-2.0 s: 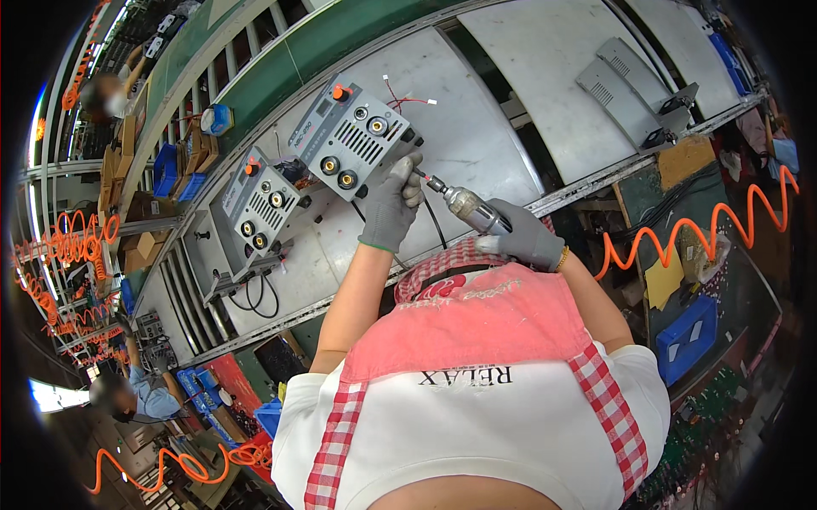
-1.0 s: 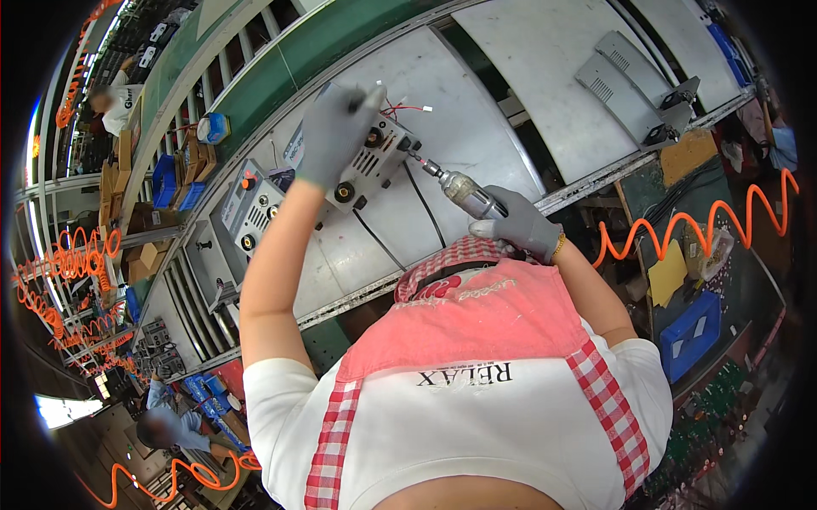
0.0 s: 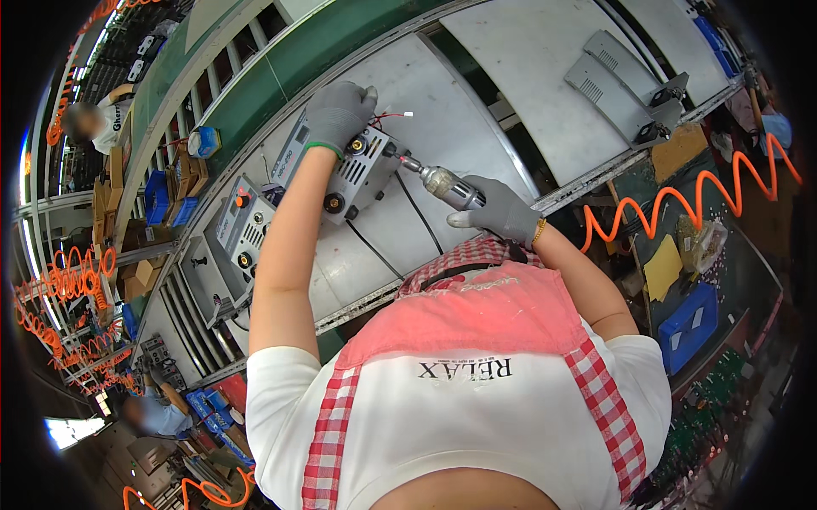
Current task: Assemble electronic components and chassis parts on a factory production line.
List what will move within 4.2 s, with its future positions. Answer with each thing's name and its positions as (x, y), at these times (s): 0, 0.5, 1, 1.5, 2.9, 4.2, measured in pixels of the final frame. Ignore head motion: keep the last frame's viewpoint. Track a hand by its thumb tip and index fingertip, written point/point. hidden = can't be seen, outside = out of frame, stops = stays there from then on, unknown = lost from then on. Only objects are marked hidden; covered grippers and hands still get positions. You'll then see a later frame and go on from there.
pneumatic screwdriver: (449, 187) (573, 233) hidden hidden hidden hidden
grey welder chassis with cord: (246, 227) (246, 227) (246, 227) (246, 227) (315, 182) (315, 182)
left hand: (371, 93)/(357, 104) (304, 178)/(317, 164) (344, 323)/(343, 318) (302, 384)/(301, 378) (339, 234)/(320, 219) (395, 232)/(393, 235)
right hand: (453, 223)/(459, 200) (576, 228)/(582, 223) (566, 205)/(566, 190) (578, 185)/(583, 172) (424, 216)/(435, 206) (355, 133)/(345, 131)

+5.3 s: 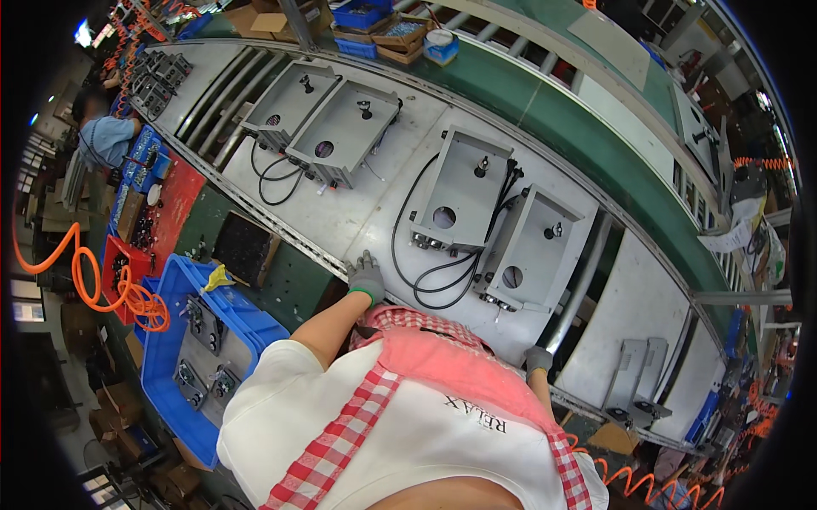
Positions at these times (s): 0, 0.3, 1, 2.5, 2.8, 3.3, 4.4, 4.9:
grey welder chassis with cord: (532, 251) (491, 221) (361, 143) (317, 129) stops
grey welder chassis with cord: (463, 191) (421, 164) (310, 107) hidden hidden hidden (269, 104) (269, 104)
white conveyor pallet: (475, 255) (443, 228) (348, 164) hidden hidden hidden (335, 145) (335, 145)
white conveyor pallet: (628, 331) (628, 331) (631, 339) (480, 224) stops
grey vented rear panel: (652, 379) (652, 379) (656, 379) (510, 277) (510, 277) (510, 277) (510, 277) (511, 266)
grey vented rear panel: (625, 380) (625, 380) (629, 380) (451, 251) stops
black power cord: hidden hidden hidden (566, 449) (559, 438) (556, 453) (493, 491) (505, 410)
black power cord: hidden hidden hidden (565, 452) (559, 442) (558, 462) (491, 496) (503, 424)
left hand: (376, 283)/(371, 255) (336, 251)/(334, 235) (408, 267)/(395, 265) (519, 308)/(533, 285) (536, 353)/(551, 341) (533, 454)/(538, 449) (462, 383)/(465, 383) (494, 333)/(505, 330)
right hand: (527, 353)/(529, 351) (494, 333)/(494, 336) (578, 372)/(582, 373) (552, 445)/(548, 446) (557, 438)/(549, 441) (517, 444)/(508, 436) unknown

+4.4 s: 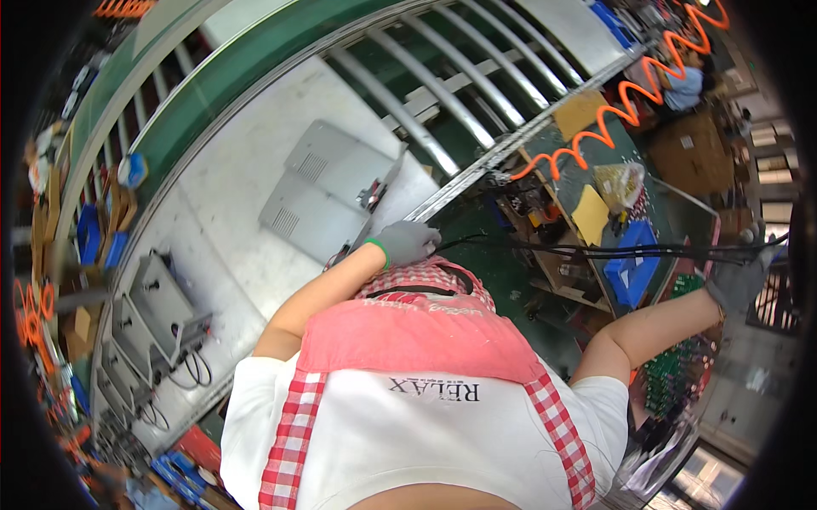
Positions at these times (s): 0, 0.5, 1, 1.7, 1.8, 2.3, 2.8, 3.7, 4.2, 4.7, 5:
grey vented rear panel: (310, 219) (310, 219) (310, 219) (310, 219) (310, 219) (310, 219) (302, 225) (380, 241) stops
black power cord: (574, 250) (482, 210) (399, 181) (385, 181) (385, 183) (385, 184) (421, 215) stops
black power cord: (574, 255) (487, 217) (401, 185) (372, 177) (372, 179) (365, 187) (336, 247) hidden hidden hidden hidden
grey metal plate with round hole: hidden hidden hidden hidden hidden hidden hidden hidden (493, 493) (477, 488) (475, 488)
left hand: (430, 247)/(435, 243) (370, 198)/(373, 185) (369, 178)/(381, 189) (380, 185)/(381, 195) (384, 186)/(380, 194) (362, 186)/(372, 189) (318, 230)/(325, 228) (299, 177)/(302, 160) (468, 196)/(466, 175) (581, 374)/(582, 371) (566, 413)/(566, 411)
right hand: (767, 247)/(759, 229) (542, 173)/(534, 164) (395, 190)/(402, 182) (391, 193)/(395, 188) (389, 192)/(394, 187) (386, 203)/(397, 199) (359, 254)/(362, 251) (340, 247)/(344, 240) (546, 397)/(552, 404) (451, 484)/(450, 490) (447, 484)/(448, 487)

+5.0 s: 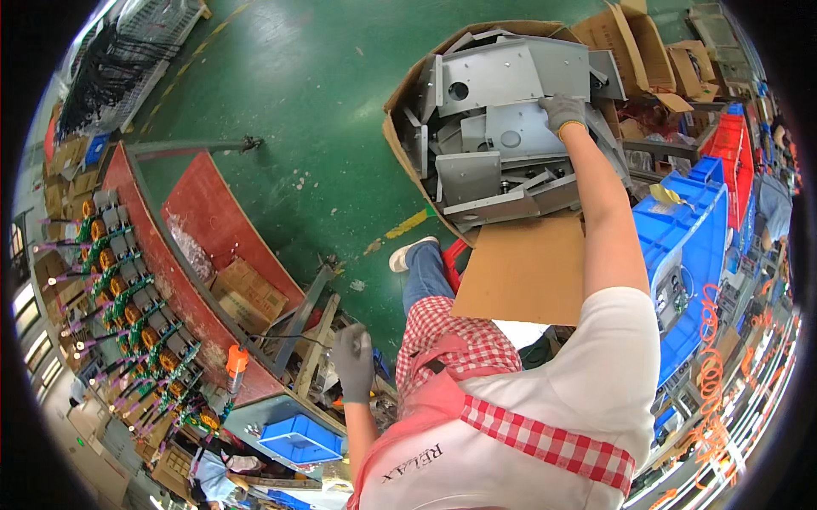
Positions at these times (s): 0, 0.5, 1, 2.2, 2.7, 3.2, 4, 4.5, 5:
grey metal plate with round hole: (530, 130) (543, 145) (404, 363) (338, 475) (311, 463) (314, 469) (317, 454) (312, 444) (312, 444)
grey metal plate with round hole: hidden hidden (529, 146) outside (234, 499) (289, 448) stops
yellow insulation sheet: (359, 463) (359, 463) (359, 463) (359, 463) (359, 463) (359, 463) (359, 467) (281, 452) (279, 442)
left hand: (362, 338)/(359, 332) (394, 305)/(389, 291) (389, 314)/(363, 312) (310, 457)/(319, 452) (302, 438)/(289, 436) (336, 451)/(319, 453) (370, 465)/(370, 462) (295, 461)/(298, 459) (292, 447)/(295, 446)
right hand: (551, 126)/(545, 104) (559, 126)/(562, 122) (429, 222)/(426, 206) (575, 50)/(603, 24) (223, 505)/(206, 490) (260, 435)/(251, 435) (294, 445)/(293, 445) (265, 440)/(260, 436) (260, 430)/(256, 428)

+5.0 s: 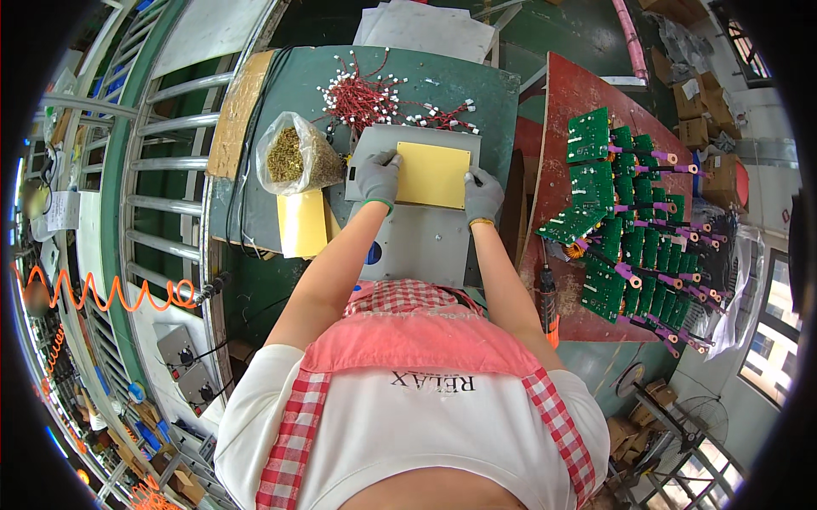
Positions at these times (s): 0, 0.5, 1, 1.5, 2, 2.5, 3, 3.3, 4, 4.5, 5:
yellow insulation sheet: (301, 223) (301, 223) (301, 223) (302, 219) (304, 223) (304, 217) (373, 227) (412, 236) (418, 251) (422, 251) (424, 249)
left hand: (397, 160)/(391, 155) (392, 159)/(387, 154) (388, 168)/(384, 153) (303, 253)/(300, 222) (304, 254)/(306, 237) (310, 258)/(310, 234) (330, 209)/(325, 189) (372, 217)/(371, 205) (383, 232)/(379, 225) stops
right hand: (468, 175)/(471, 168) (464, 173)/(467, 167) (468, 171)/(470, 165) (485, 226)/(483, 219) (471, 234)/(467, 228) (481, 242)/(477, 235) (433, 234)/(433, 223) (450, 227)/(455, 219) (458, 241)/(459, 233) (463, 239)/(466, 231) (463, 235)/(465, 228)

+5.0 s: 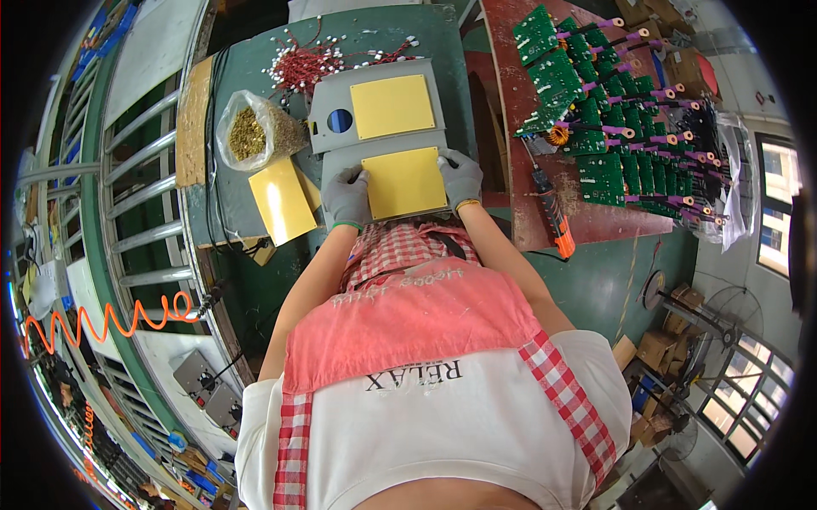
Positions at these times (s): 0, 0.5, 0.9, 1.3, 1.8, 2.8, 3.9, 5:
green circuit board with coil and lead: (550, 125) (558, 127) (517, 119) (385, 138) (384, 106) (381, 110) (398, 118) (391, 108)
left hand: (362, 174)/(357, 170) (337, 178)/(336, 169) (487, 125)/(490, 85) (338, 93)/(358, 97) (310, 114)/(321, 107) (315, 137)/(322, 140) (314, 39)/(321, 50) (331, 138)/(340, 140)
right hand: (440, 160)/(440, 153) (602, 110)/(591, 111) (594, 76)/(554, 86) (411, 170)/(414, 130) (415, 126)/(435, 89) (403, 124)/(408, 83) (438, 92)/(405, 123) (411, 123)/(413, 78)

